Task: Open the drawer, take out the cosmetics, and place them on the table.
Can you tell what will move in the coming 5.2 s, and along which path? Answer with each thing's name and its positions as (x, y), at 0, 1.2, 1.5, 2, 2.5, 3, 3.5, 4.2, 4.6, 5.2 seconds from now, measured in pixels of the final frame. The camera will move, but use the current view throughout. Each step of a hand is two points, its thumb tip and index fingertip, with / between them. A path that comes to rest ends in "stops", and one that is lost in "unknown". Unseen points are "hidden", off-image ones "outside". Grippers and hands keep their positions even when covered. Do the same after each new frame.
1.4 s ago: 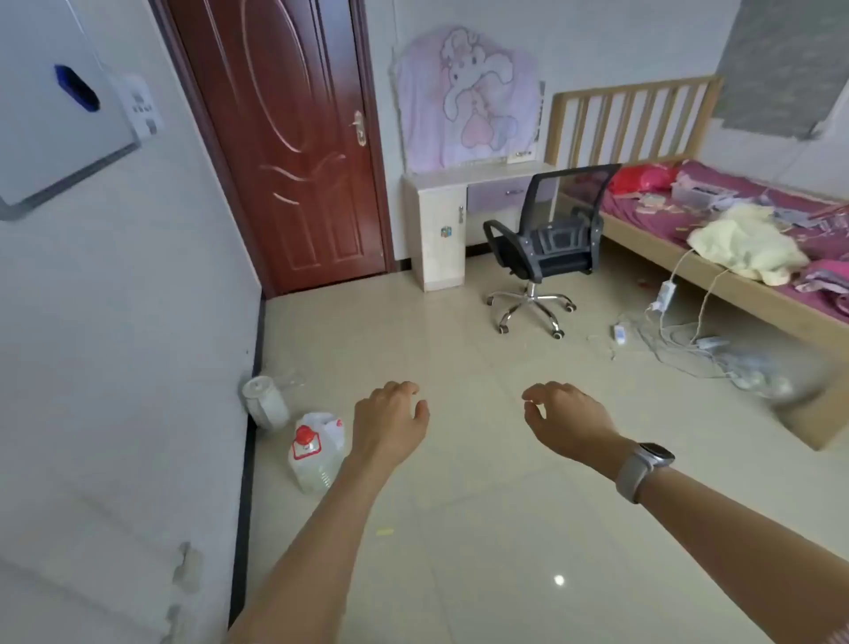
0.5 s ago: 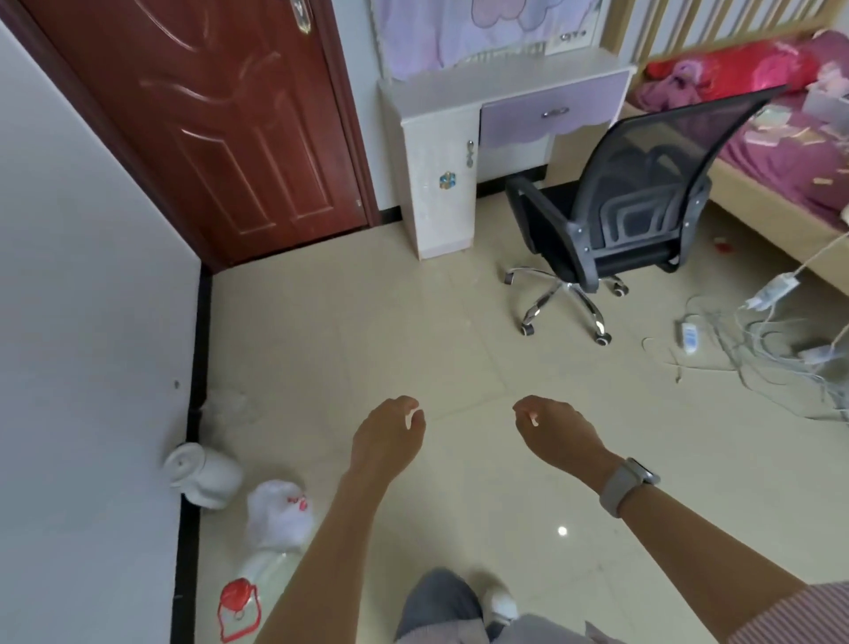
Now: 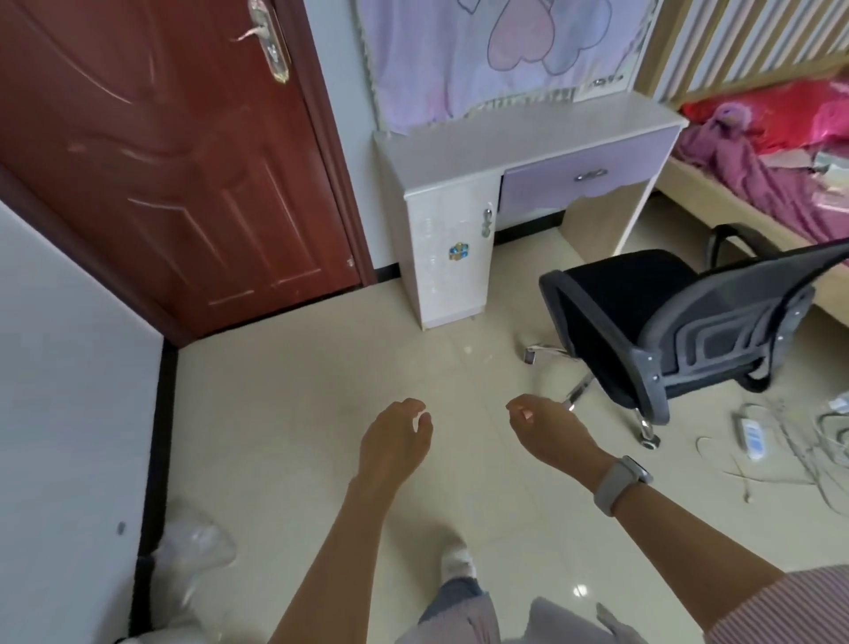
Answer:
lilac-front desk drawer: (588, 174) (588, 174) (588, 174) (586, 174) (603, 187) stops
left hand: (421, 410)/(422, 401) (555, 132)/(560, 130) (581, 139)/(586, 132) (578, 142)/(583, 139) (578, 141)/(581, 140) (580, 141)/(582, 140) (573, 144)/(578, 140) (535, 205)/(553, 195) (538, 200)/(540, 204) (550, 178)/(554, 175)
right hand: (514, 408)/(506, 408) (589, 158)/(590, 163) (597, 168)/(603, 177) (592, 178)/(591, 179) (611, 191)/(601, 192) (607, 184)/(609, 192) (588, 176)/(591, 167) (578, 194)/(577, 193) (577, 198)/(578, 199) (573, 188)/(572, 197)

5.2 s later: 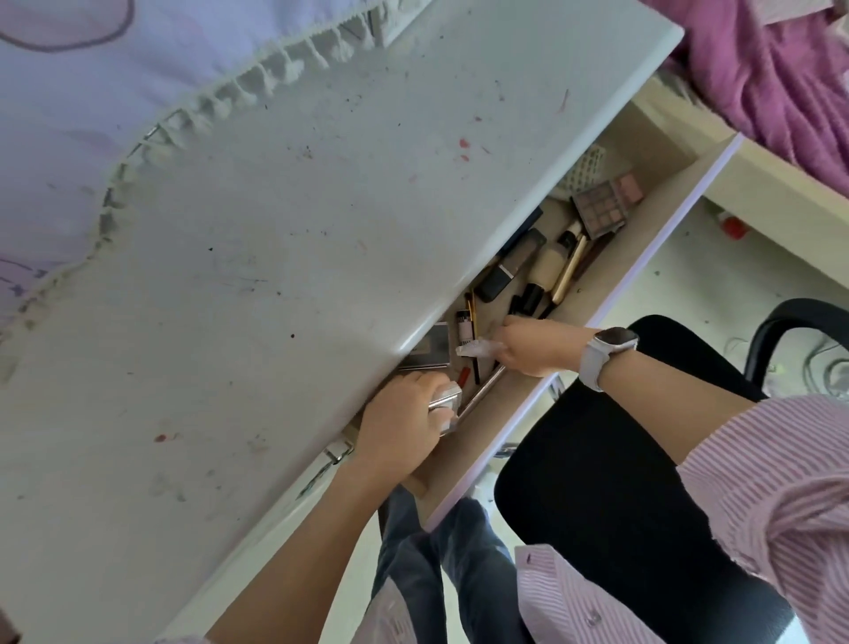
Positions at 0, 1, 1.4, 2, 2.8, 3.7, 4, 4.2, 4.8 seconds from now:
square silver compact: (443, 400) (164, 223) (178, 227) (174, 219) (184, 226) stops
pink lip tint and small clear case: (483, 345) (267, 223) (275, 195) (248, 177) stops
dusty rose square compact: hidden hidden hidden hidden hidden (450, 408) (398, 305) (343, 240) (320, 155)
red and white makeup pencils: (474, 385) (474, 385) (474, 385) (474, 385) (453, 407) (500, 391) (493, 293) (426, 218) (360, 155)
left hand: (448, 398)/(449, 366) (144, 228)/(137, 219) (172, 234)/(148, 213) (201, 244)/(163, 213) (426, 413)/(427, 387) (441, 402)/(447, 387) (403, 303)/(395, 276) (333, 230)/(321, 206) (326, 165)/(310, 144)
right hand: (497, 349)/(497, 353) (233, 203)/(265, 235) (231, 154)/(289, 181) (277, 162)/(266, 136) (470, 380)/(447, 378) (524, 362)/(512, 361) (496, 309)/(492, 316) (423, 228)/(439, 242) (365, 158)/(358, 119)

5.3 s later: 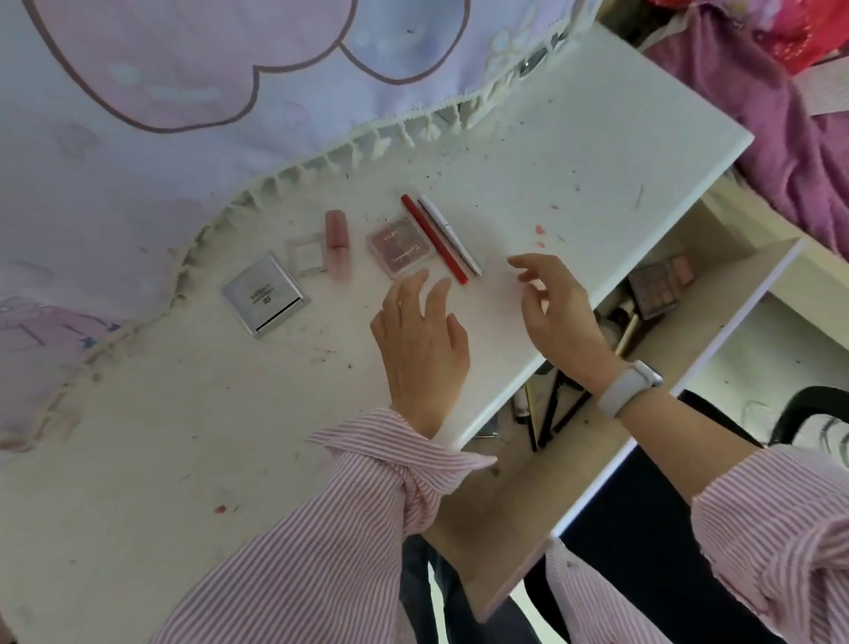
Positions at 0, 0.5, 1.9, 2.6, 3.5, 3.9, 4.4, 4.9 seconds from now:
dark grey rectangular palette: (488, 428) (488, 428) (553, 468) (354, 370) (333, 349) (332, 361) stops
thin brushes and small black-capped bottle: (524, 406) (532, 403) (590, 381) (413, 336) (378, 335) stops
dark UNNY foundation bottle: (582, 349) (582, 349) (582, 349) (582, 349) (582, 349) (582, 349) (575, 337) (560, 386)
beige foundation bottle with black cap: (609, 355) (609, 355) (609, 355) (609, 355) (609, 355) (609, 355) (597, 356) (585, 384)
left hand: (445, 321)/(443, 283) (496, 456)/(496, 406) (536, 482)/(536, 454) (330, 362)/(294, 354) (371, 368)/(344, 326) (557, 429)/(569, 396) (564, 370)/(544, 340) (565, 406)/(546, 382)
right hand: (529, 286)/(510, 261) (538, 395)/(542, 403) (572, 388)/(571, 376) (406, 337)/(422, 331) (444, 312)/(416, 295) (628, 346)/(614, 328) (589, 365)/(608, 316) (596, 383)/(594, 346)

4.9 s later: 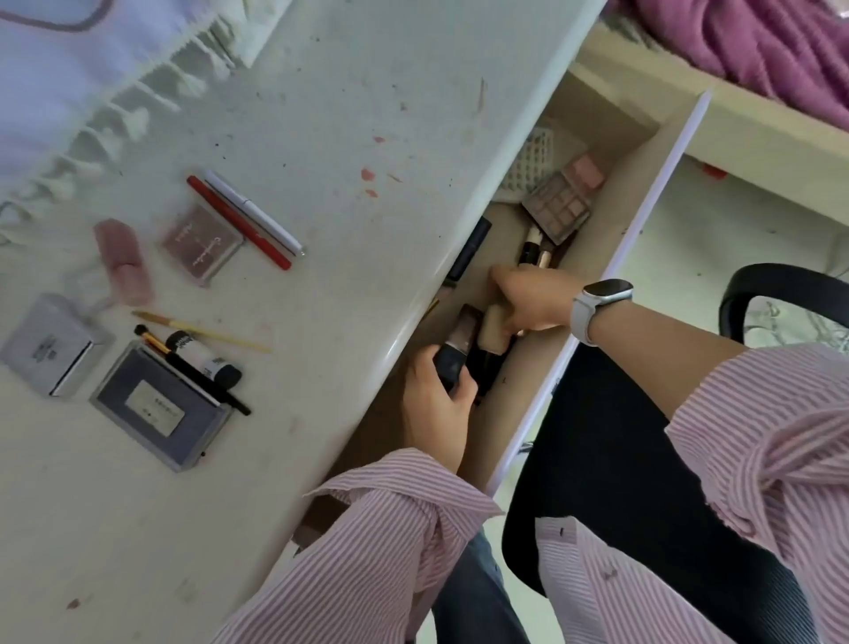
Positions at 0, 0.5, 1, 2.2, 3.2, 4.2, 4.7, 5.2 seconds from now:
dark UNNY foundation bottle: (455, 348) (453, 386) (365, 347) (224, 313) (209, 311) stops
beige foundation bottle with black cap: (494, 335) (485, 352) (511, 319) (271, 298) (259, 281) stops
two black makeup pencils: (489, 370) (489, 370) (489, 370) (489, 370) (500, 341) (478, 292) (327, 192) (312, 168)
gold mascara tube: (544, 260) (544, 260) hidden hidden (511, 310) (533, 197) (360, 136) (338, 141)
left hand: (464, 370)/(439, 348) (470, 406)/(447, 375) (362, 323)/(335, 301) (163, 270)/(162, 280) (485, 364)/(482, 346) (482, 314)/(494, 309) (321, 170)/(311, 174) (294, 185)/(287, 122)
right hand: (506, 329)/(498, 287) (494, 351)/(475, 319) (517, 329)/(503, 303) (285, 295)/(298, 269) (522, 290)/(507, 288) (534, 204)/(513, 202) (368, 136)/(349, 107) (354, 149)/(340, 124)

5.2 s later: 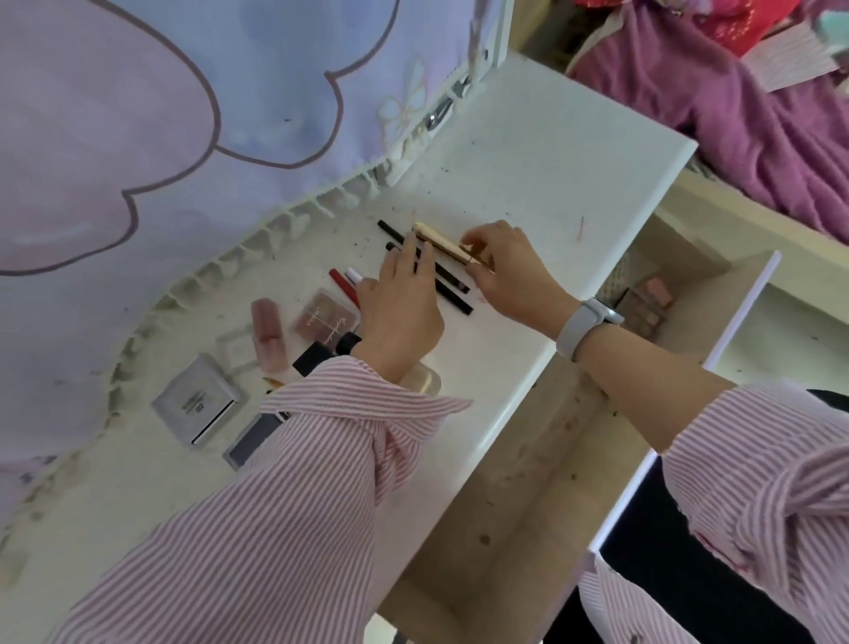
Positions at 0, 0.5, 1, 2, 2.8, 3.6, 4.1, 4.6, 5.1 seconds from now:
two black makeup pencils: (427, 267) (393, 277) (373, 280) stops
gold mascara tube: (451, 247) (426, 264) (404, 274) stops
nine-shade eyeshadow palette: (637, 313) (637, 313) (632, 317) (667, 276) (750, 216) (493, 212) stops
brown lip gloss and concealer tubes: (608, 356) (608, 356) (608, 356) (641, 339) (648, 293) (452, 231) (425, 246) stops
clear false eyelash box: (614, 280) (614, 280) (614, 280) (614, 280) (614, 280) (614, 280) (614, 280) (614, 280) (608, 302)
left hand: (420, 286)/(421, 235) (387, 282)/(386, 235) (580, 338)/(590, 304) (639, 353)/(625, 355) (663, 304)/(651, 308) (454, 232)/(419, 211) (517, 240)/(504, 200) (602, 359)/(607, 306) (596, 350)/(603, 319)
right hand: (471, 262)/(461, 239) (462, 265)/(440, 251) (661, 302)/(644, 286) (693, 279)/(701, 263) (785, 220)/(778, 195) (511, 182)/(506, 185) (614, 205)/(600, 195) (646, 308)/(650, 279) (655, 298)/(652, 282)

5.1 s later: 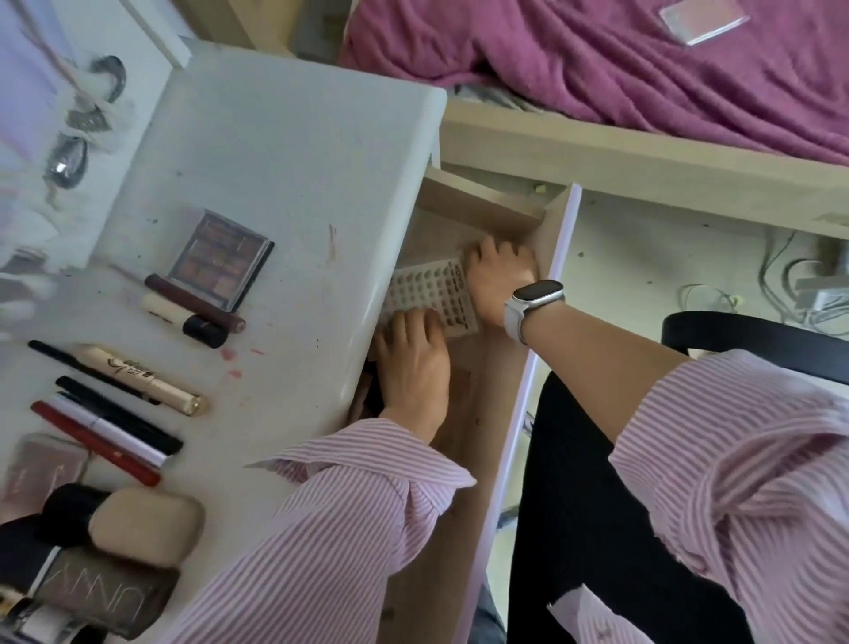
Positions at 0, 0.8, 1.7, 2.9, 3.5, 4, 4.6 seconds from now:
clear false eyelash box: (430, 297) (455, 294) (484, 235) (235, 181) (206, 180) stops
small pink blush case: (483, 252) (496, 226) (549, 160) (310, 88) (325, 223) (320, 209) (320, 209)
black mascara tube and thin liner: (370, 392) (370, 392) (370, 392) (370, 392) (370, 392) (419, 395) (439, 385)
left hand: (433, 357)/(433, 317) (457, 323)/(430, 246) (479, 234)/(455, 225) (243, 215)/(213, 164) (208, 237)/(203, 202) (431, 485)/(433, 445) (384, 454)/(387, 426)
right hand: (482, 272)/(480, 253) (499, 221)/(502, 217) (553, 157)/(555, 144) (287, 89)/(295, 58) (311, 183)/(335, 180) (436, 393)/(437, 349) (445, 365)/(444, 363)

